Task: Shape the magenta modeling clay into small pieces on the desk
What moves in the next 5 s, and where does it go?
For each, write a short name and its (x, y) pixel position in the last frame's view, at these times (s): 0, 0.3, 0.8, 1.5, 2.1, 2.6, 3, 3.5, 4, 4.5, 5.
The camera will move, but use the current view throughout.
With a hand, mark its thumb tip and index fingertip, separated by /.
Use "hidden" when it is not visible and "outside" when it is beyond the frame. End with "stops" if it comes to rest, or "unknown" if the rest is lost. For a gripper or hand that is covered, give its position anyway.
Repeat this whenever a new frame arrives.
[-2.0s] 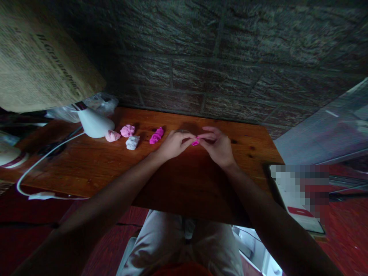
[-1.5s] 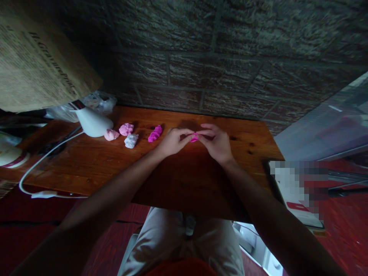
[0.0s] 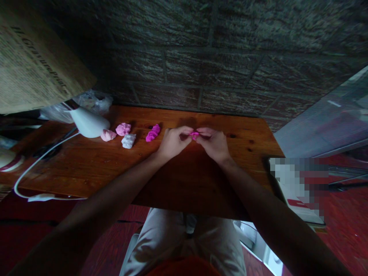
right hand: (194, 137)/(194, 132) (197, 135)/(194, 133) (196, 136)/(192, 134) (193, 139)/(189, 138) (197, 134)/(194, 134) (197, 133)/(192, 133) (195, 136)/(190, 137) (191, 136)/(192, 129) (195, 139)/(194, 132) (189, 139)/(193, 134) (195, 137)/(191, 136)

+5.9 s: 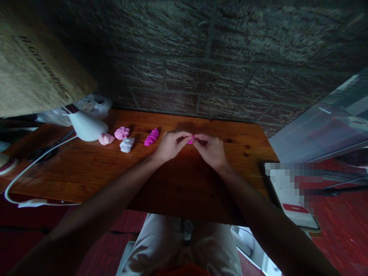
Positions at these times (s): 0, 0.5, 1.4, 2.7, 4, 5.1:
right hand: (192, 139)/(189, 138) (191, 140)/(189, 139) (190, 142)/(191, 134) (193, 136)/(193, 131) (192, 135)/(192, 136) (193, 137)/(191, 140)

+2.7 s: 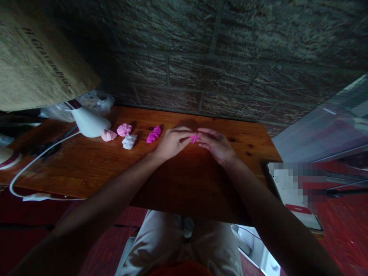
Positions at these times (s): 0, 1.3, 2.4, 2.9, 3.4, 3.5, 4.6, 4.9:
left hand: (194, 139)/(199, 138) (194, 134)/(197, 134) (198, 138)/(197, 134) (198, 137)/(198, 132) (197, 133)/(197, 130) (197, 134)/(198, 131) (194, 131)/(195, 129) (193, 130)/(194, 127)
right hand: (196, 135)/(196, 130) (195, 134)/(195, 135) (196, 136)/(194, 139) (200, 135)/(197, 140) (197, 134)/(195, 133) stops

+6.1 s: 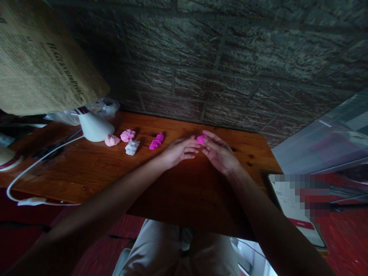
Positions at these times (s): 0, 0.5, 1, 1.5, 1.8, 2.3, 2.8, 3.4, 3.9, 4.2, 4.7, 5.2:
left hand: (198, 136)/(200, 143) (198, 137)/(198, 139) (200, 142)/(201, 142) (199, 143)/(201, 143) (201, 144)/(202, 144) (200, 141)/(201, 144) (200, 139)/(198, 144) (200, 141)/(201, 141) (200, 141)/(199, 143) (200, 142)/(200, 142) (199, 139)/(199, 142) (199, 139)/(199, 138)
right hand: (204, 140)/(204, 132) (201, 142)/(201, 134) (200, 143)/(198, 137) (199, 142)/(198, 137) (200, 143)/(198, 137) (200, 141)/(198, 137) (197, 146)/(197, 136) (201, 141)/(201, 134) stops

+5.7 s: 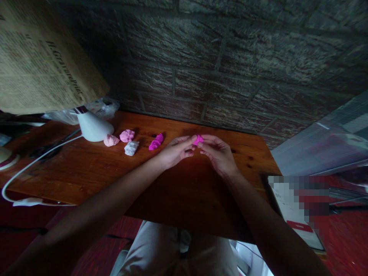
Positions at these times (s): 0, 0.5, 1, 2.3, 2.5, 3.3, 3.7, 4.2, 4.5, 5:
small magenta clay piece: (198, 140) (198, 140) (196, 142) (198, 144) (198, 146) (198, 145) (197, 146) stops
left hand: (199, 138)/(200, 141) (200, 142)/(199, 140) (196, 139)/(196, 137) (198, 145)/(199, 142) stops
right hand: (198, 145)/(201, 138) (197, 145)/(198, 139) (196, 146)/(197, 140) (199, 145)/(197, 142) (199, 145)/(197, 143) (200, 144)/(198, 143) (199, 146)/(195, 144) (198, 145)/(198, 137) (199, 144)/(201, 137) (196, 146)/(200, 139)

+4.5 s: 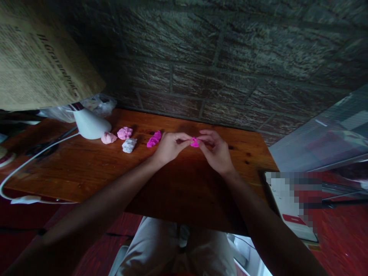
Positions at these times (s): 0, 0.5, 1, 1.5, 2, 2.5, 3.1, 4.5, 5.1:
small magenta clay piece: (195, 143) (194, 144) (195, 143) (195, 143) (193, 138) (194, 141) (198, 140) (194, 135) (197, 136)
left hand: (194, 141)/(194, 141) (194, 142)/(195, 141) (193, 141)/(196, 140) (194, 142)/(197, 141) (191, 139)/(194, 134) (191, 140)/(196, 139) (192, 144)/(198, 139) (189, 136)/(196, 128) (194, 131)/(195, 134)

